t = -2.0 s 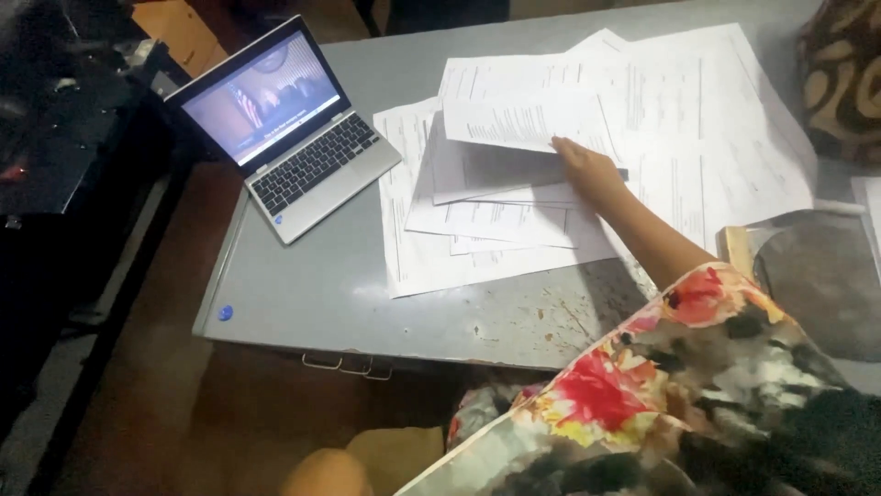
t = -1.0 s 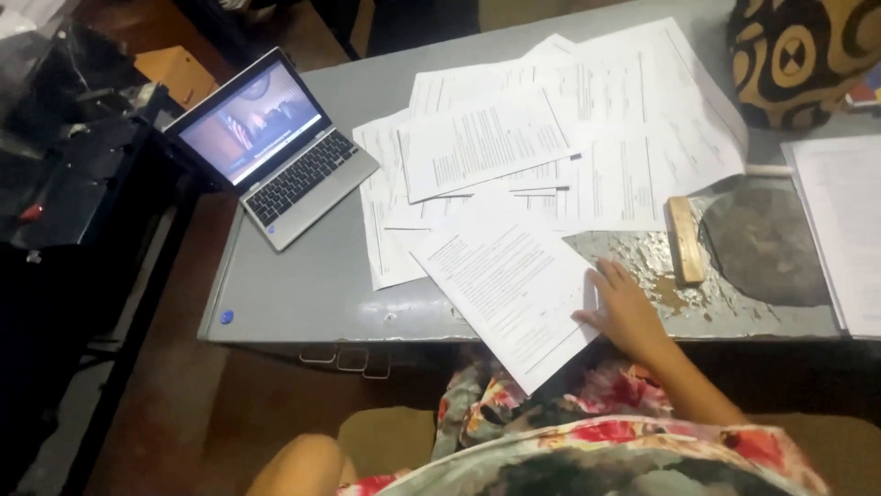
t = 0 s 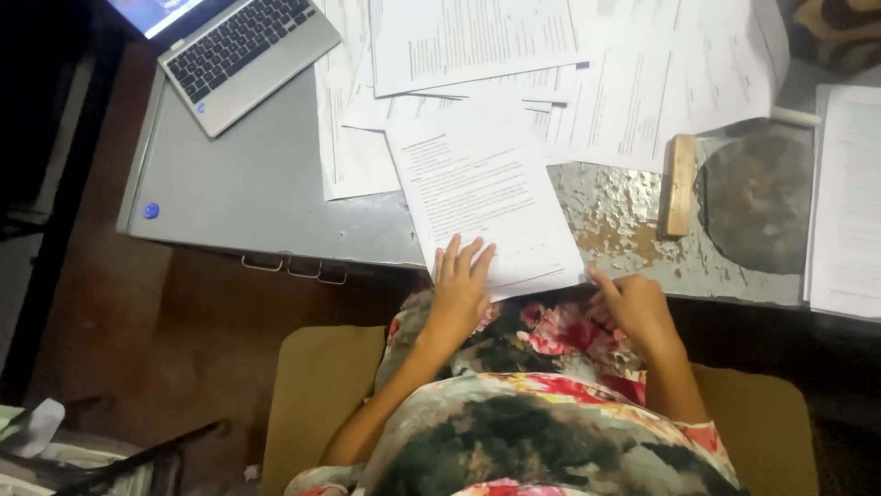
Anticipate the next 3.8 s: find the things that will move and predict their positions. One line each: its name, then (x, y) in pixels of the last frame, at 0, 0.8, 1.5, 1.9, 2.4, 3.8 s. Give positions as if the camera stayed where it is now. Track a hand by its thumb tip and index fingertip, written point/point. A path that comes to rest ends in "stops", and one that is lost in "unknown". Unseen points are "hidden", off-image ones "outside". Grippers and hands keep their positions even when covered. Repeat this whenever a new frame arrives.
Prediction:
folded booklet of printed sheets: (482, 200) (484, 203) (474, 225) (474, 243) (464, 219) (440, 200)
left hand: (488, 298)/(493, 247) (503, 305)/(500, 283) (461, 328)/(464, 329) (444, 309)/(424, 316) (375, 266)/(362, 264) (410, 288)/(406, 288)
right hand: (588, 272)/(587, 306) (582, 270)/(564, 300) (559, 255)/(535, 265) (534, 271)/(530, 262) (599, 253)/(591, 236) (457, 274)/(448, 230)

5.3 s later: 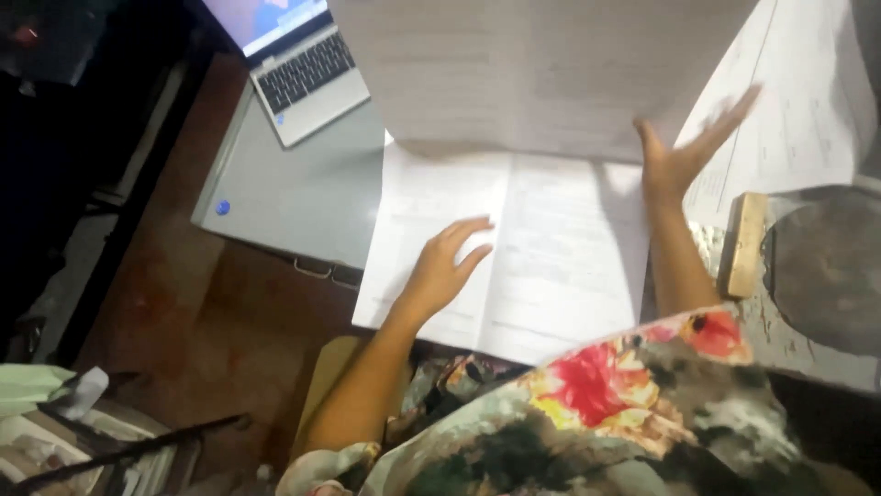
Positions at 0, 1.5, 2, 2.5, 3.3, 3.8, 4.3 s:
folded booklet of printed sheets: (530, 76) (519, 182) (496, 232) (492, 251) (573, 266) (509, 244) (544, 197)
large folded printed sheet: (502, 255) (365, 353) (328, 428) (341, 421) (332, 419) (335, 425) (336, 414)
left hand: (488, 248)/(494, 228) (209, 401)/(220, 403) (106, 459)/(125, 462) (133, 432)/(154, 436) (147, 460)/(156, 467) (147, 479)/(136, 477) (138, 488)/(142, 478)
right hand: (623, 108)/(742, 85) (651, 151)/(648, 150) (695, 220)/(684, 210) (611, 321)/(600, 341) (647, 323)/(656, 301) (538, 363)/(504, 314) (623, 250)/(602, 240)

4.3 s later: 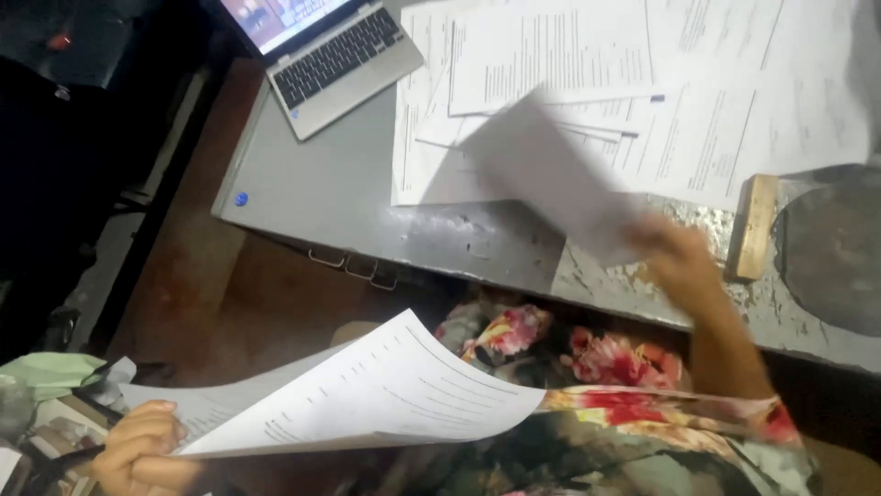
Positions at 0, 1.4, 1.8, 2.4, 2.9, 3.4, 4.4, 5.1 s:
folded booklet of printed sheets: (553, 176) (683, 68) stops
large folded printed sheet: (351, 397) (517, 230) (521, 223) (512, 219) (578, 229) (578, 232) (587, 260) (595, 263)
wooden block: (756, 227) (756, 227) (756, 227) (756, 227) (756, 227) (756, 227) (754, 216) (539, 270)
left hand: (164, 461)/(167, 453) (501, 162)/(504, 134) (401, 315)/(433, 343) (434, 294)/(437, 310) (523, 326)/(529, 303) (506, 323)/(490, 286) (537, 335)/(545, 349) (535, 305)/(537, 324)
right hand: (635, 232)/(614, 223) (675, 242)/(684, 209) (658, 251)/(680, 203) (647, 266)/(665, 220) (648, 262)/(651, 231) (647, 255)/(649, 229) (711, 244)/(740, 216) (545, 278)/(538, 277)

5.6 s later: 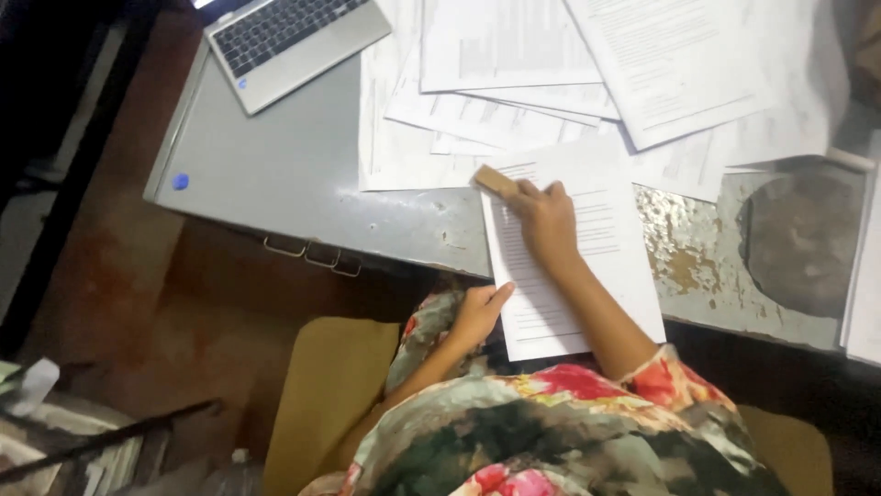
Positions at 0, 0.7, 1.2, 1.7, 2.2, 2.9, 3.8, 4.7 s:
large folded printed sheet: (575, 248) (564, 245) (519, 182) (566, 212) (563, 217) (557, 215) (545, 240) (548, 238)
wooden block: (507, 190) (598, 205) (707, 216) (551, 222) (529, 213) hidden (588, 222) (476, 157)
left hand: (507, 285)/(506, 306) (512, 214)/(505, 214) (461, 215)/(456, 209) (538, 289)/(553, 297) (522, 280)/(530, 288) (522, 279)/(538, 306) (498, 266)/(494, 295) (517, 276)/(521, 302)
right hand: (517, 200)/(513, 199) (602, 238)/(595, 226) (694, 238)/(718, 201) (548, 240)/(549, 216) (531, 230)/(528, 197) (541, 222)/(576, 178) (601, 213)/(588, 218) (463, 153)/(451, 143)

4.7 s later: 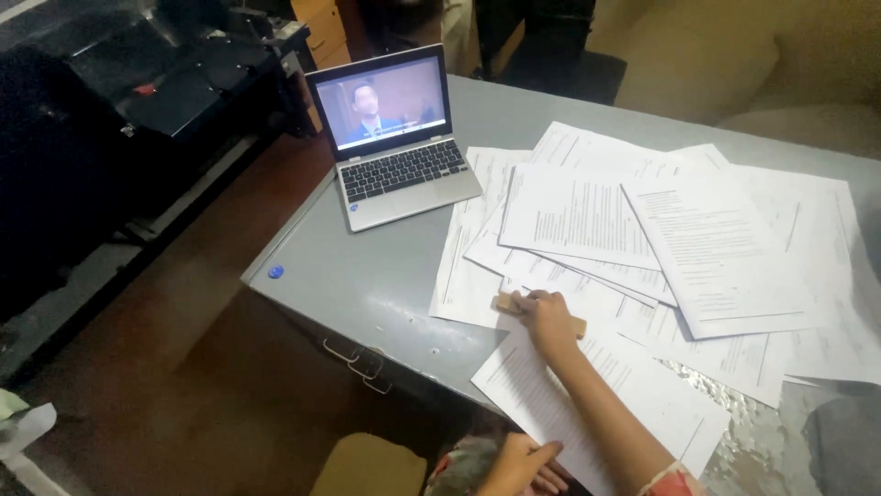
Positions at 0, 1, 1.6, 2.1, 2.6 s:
large folded printed sheet: (599, 411) hidden (576, 393) (506, 367) (668, 410)
wooden block: (537, 314) (618, 369) (603, 396) (757, 431) hidden
right hand: (525, 308)/(515, 296) (609, 373)/(609, 363) (613, 420)/(618, 381) (735, 439)/(737, 419) outside

